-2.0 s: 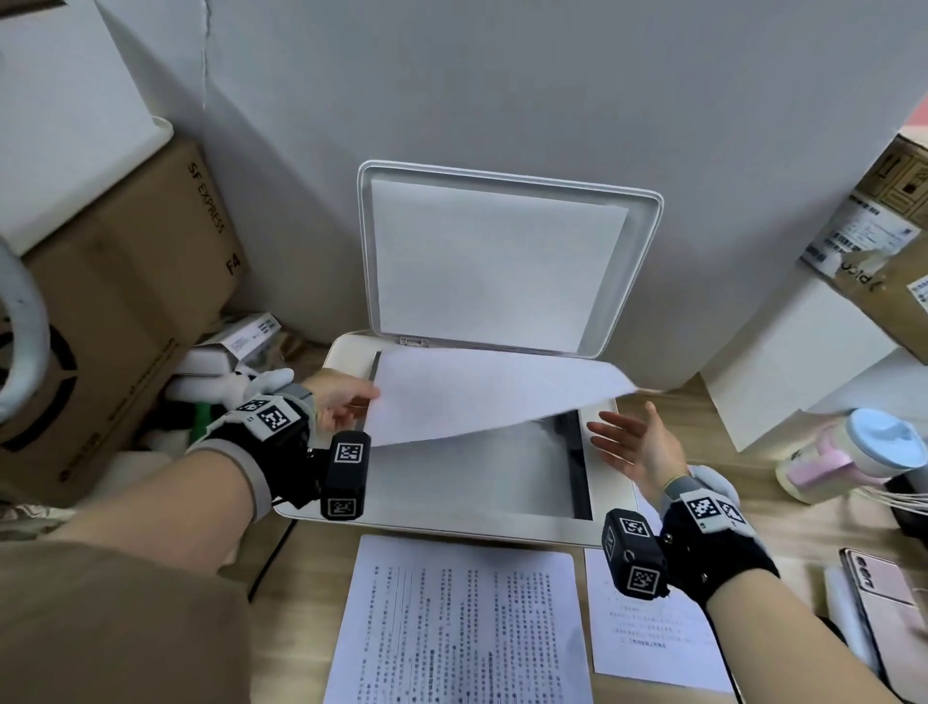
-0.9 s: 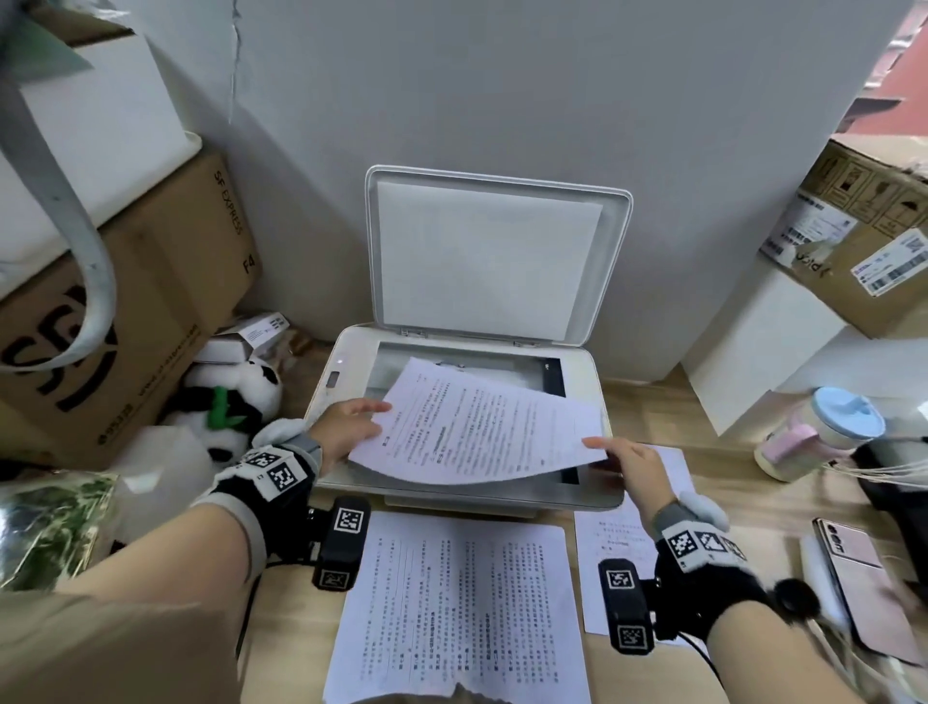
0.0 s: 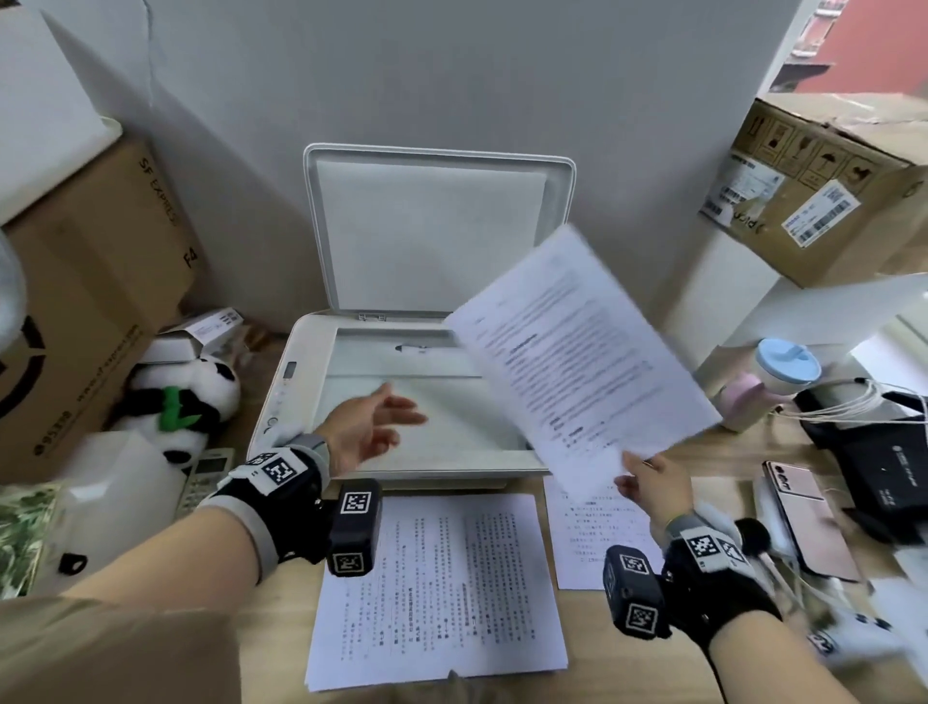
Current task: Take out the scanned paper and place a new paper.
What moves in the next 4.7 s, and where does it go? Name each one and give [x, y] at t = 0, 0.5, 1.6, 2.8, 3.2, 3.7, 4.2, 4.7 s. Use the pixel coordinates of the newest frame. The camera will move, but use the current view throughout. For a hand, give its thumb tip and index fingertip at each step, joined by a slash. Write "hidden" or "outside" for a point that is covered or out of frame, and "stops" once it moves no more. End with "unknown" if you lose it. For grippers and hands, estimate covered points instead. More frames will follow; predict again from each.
printed paper sheet: [580, 363] [625, 456] [557, 490] stops
printed paper sheet: [439, 585] [439, 585] [442, 582] [489, 542] [460, 358] [431, 381] stops
left hand: [393, 386]/[411, 407] [399, 516]/[405, 543] [329, 544]/[339, 549] [375, 528]/[357, 541] [330, 317]/[338, 326] [321, 399]/[328, 382] [332, 404]/[325, 388] [368, 410]/[355, 378]
right hand: [625, 456]/[634, 466] [637, 544]/[638, 547] [542, 537]/[538, 538] [597, 493]/[592, 493] [593, 346]/[586, 359] [532, 404]/[524, 390] [520, 414]/[522, 402] [499, 421]/[508, 388]

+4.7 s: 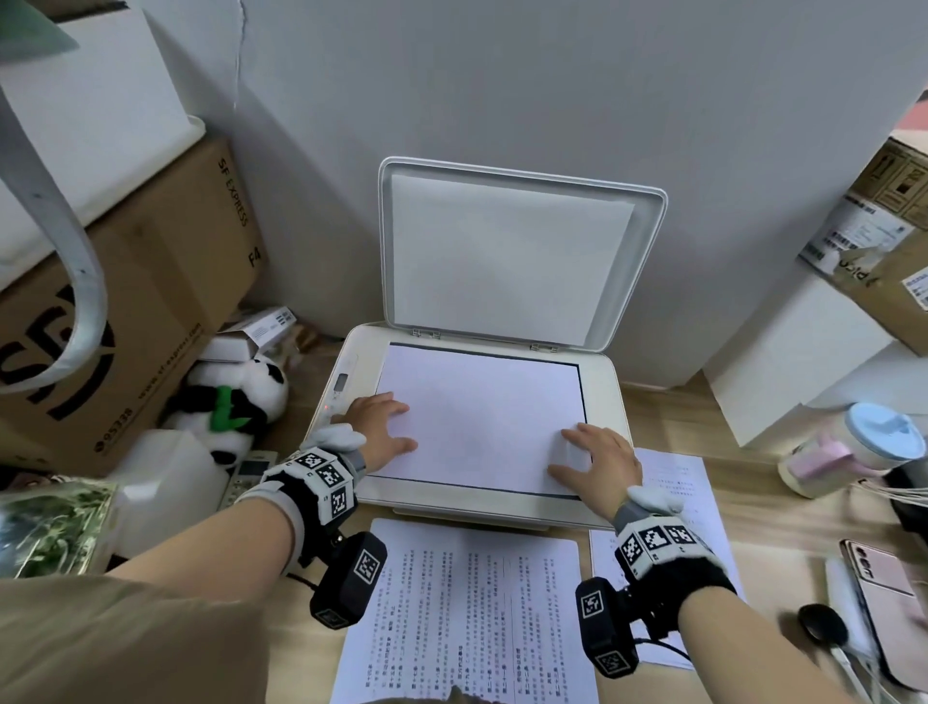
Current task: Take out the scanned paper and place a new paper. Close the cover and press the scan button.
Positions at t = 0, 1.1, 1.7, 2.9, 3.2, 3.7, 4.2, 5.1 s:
white HP scanner lid: [512, 257] [512, 257] [508, 264] [485, 420] stops
left hand: [416, 437]/[405, 399] [404, 352]/[383, 324] [364, 252]/[375, 245] [320, 407]/[325, 406] [324, 402]/[315, 402] [332, 404]/[322, 406] [305, 427]/[315, 418] [306, 475]/[288, 444]
right hand: [552, 464]/[563, 428] [595, 426]/[597, 409] [625, 422]/[622, 403] [637, 460]/[633, 463] [637, 455]/[641, 453] [629, 449]/[629, 450] [647, 479]/[633, 465] [645, 507]/[636, 482]

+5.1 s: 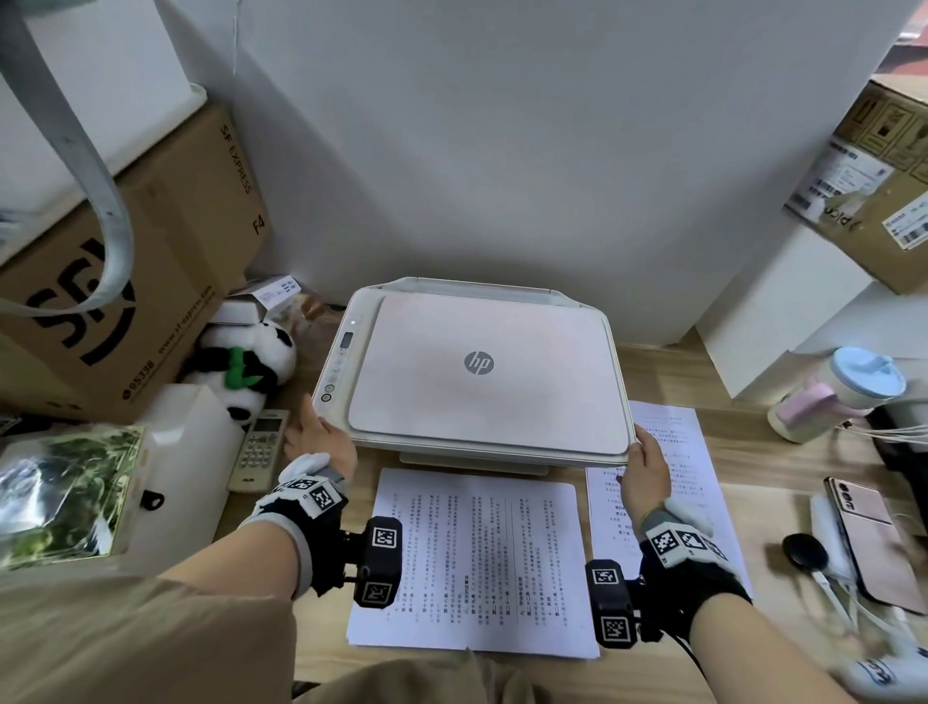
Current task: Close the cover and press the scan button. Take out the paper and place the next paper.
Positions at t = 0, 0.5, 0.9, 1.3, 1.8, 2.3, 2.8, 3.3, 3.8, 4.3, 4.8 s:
white HP scanner lid: [484, 370] [484, 370] [484, 370] [484, 370] [484, 370] [484, 370] [484, 368] [489, 335] [508, 229] [502, 209] [504, 210]
left hand: [318, 421]/[300, 395] [318, 420]/[301, 393] [317, 420]/[301, 394] [317, 419]/[302, 394] [318, 420]/[303, 394] [316, 420]/[302, 394] [355, 370]/[354, 376] [351, 313]/[354, 330] [363, 202]/[382, 193] [394, 192]/[373, 170] [374, 324]/[380, 318]
right hand: [637, 445]/[629, 424] [637, 443]/[629, 425] [638, 443]/[629, 425] [637, 443]/[629, 423] [638, 444]/[630, 424] [638, 445]/[629, 425] [637, 447]/[629, 426] [656, 418]/[643, 405] [582, 374]/[588, 371] [555, 389]/[574, 370] [578, 377]/[569, 363]

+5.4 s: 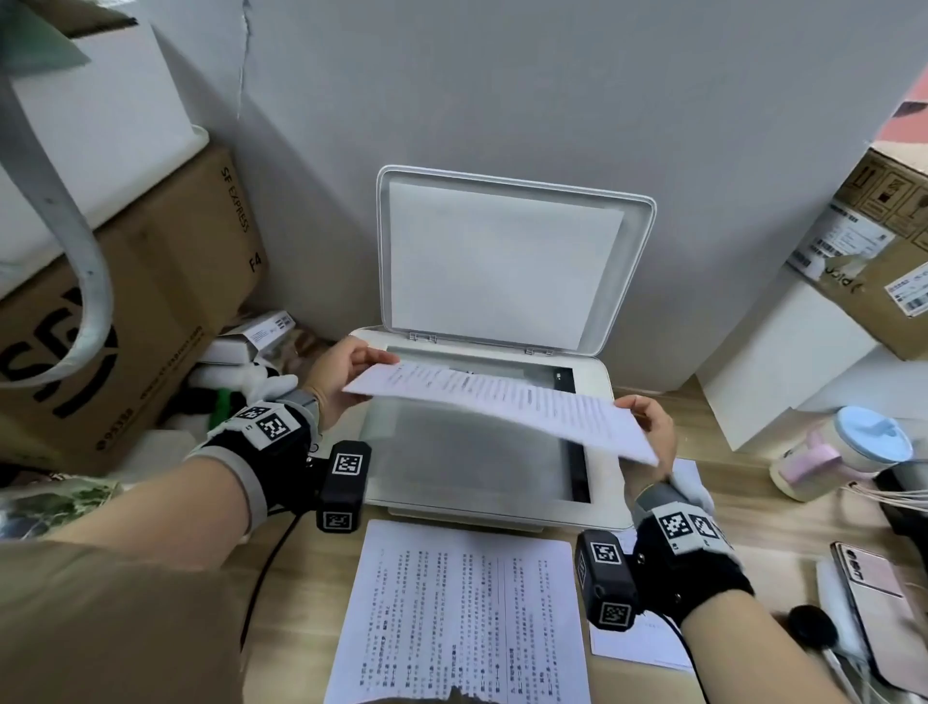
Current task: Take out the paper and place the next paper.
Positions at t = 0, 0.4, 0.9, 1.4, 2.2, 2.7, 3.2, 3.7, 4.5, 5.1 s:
printed paper sheet: [500, 404] [482, 461] [521, 455] [699, 465] [651, 564] stops
printed paper sheet: [461, 620] [461, 620] [461, 620] [461, 620] [461, 620] [461, 620] [461, 620] [473, 630] [519, 374] [474, 419]
left hand: [370, 350]/[393, 363] [373, 441]/[374, 400] [404, 408]/[407, 410] [460, 497]/[485, 517] [383, 536]/[391, 543] [366, 546]/[370, 546] [363, 569]/[368, 579] [376, 587]/[371, 581] [397, 305]/[406, 320] [370, 428]/[371, 418]
right hand: [616, 417]/[608, 407] [591, 463]/[597, 447] [613, 488]/[621, 512] [689, 563]/[695, 571] [659, 653]/[651, 683] [594, 593]/[586, 601] [578, 591]/[578, 602] [589, 599]/[575, 595] [685, 389]/[667, 382] [584, 469]/[574, 453]

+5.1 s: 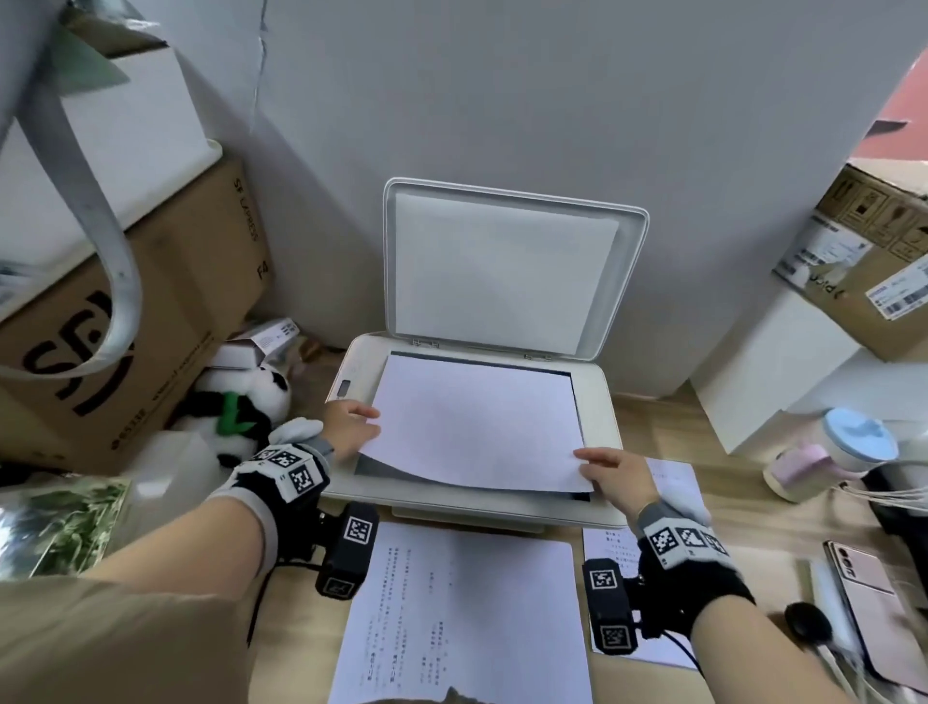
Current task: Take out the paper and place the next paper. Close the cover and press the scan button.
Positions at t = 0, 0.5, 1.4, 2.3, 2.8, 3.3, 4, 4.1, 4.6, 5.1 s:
white HP scanner lid: [506, 270] [506, 270] [506, 270] [506, 270] [504, 278] [491, 378] [481, 424] stops
left hand: [374, 431]/[376, 421] [382, 430]/[378, 415] [421, 443]/[413, 411] [373, 283]/[376, 268] [368, 270]/[378, 266] [364, 348]/[368, 350] [314, 410]/[314, 412] [322, 413]/[320, 414] [329, 410]/[330, 427] [308, 428]/[318, 426]
right hand: [584, 470]/[574, 455] [577, 457]/[575, 441] [538, 463]/[558, 424] [599, 432]/[599, 409] [608, 427]/[604, 409] [664, 398]/[638, 415] [640, 471]/[629, 473] [643, 470]/[635, 468] [628, 464]/[621, 460] [638, 488]/[625, 473]

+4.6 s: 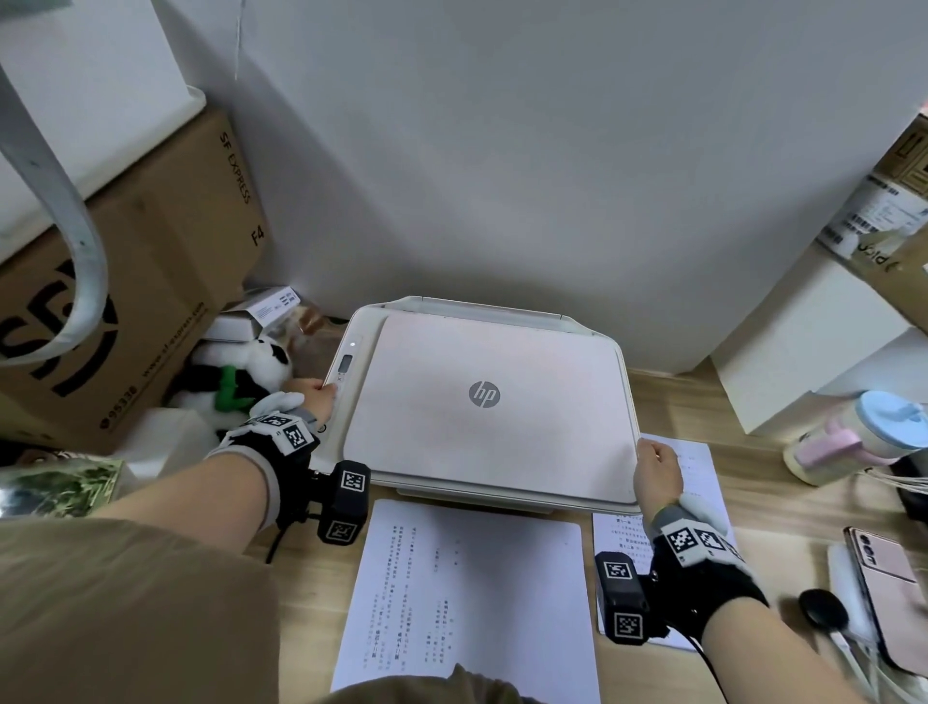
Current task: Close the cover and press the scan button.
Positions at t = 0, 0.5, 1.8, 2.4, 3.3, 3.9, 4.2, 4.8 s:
left hand: [331, 386]/[332, 403] [309, 405]/[320, 402] [315, 456]/[295, 429] [312, 453]/[294, 428] [310, 455]/[296, 427] [308, 452]/[296, 426] [318, 429]/[312, 399] [358, 389]/[357, 403]
right hand: [644, 446]/[636, 441] [653, 471]/[640, 455] [650, 492]/[644, 466] [650, 490]/[643, 466] [649, 490]/[642, 466] [647, 490]/[640, 466] [649, 489]/[642, 467] [672, 474]/[661, 455]

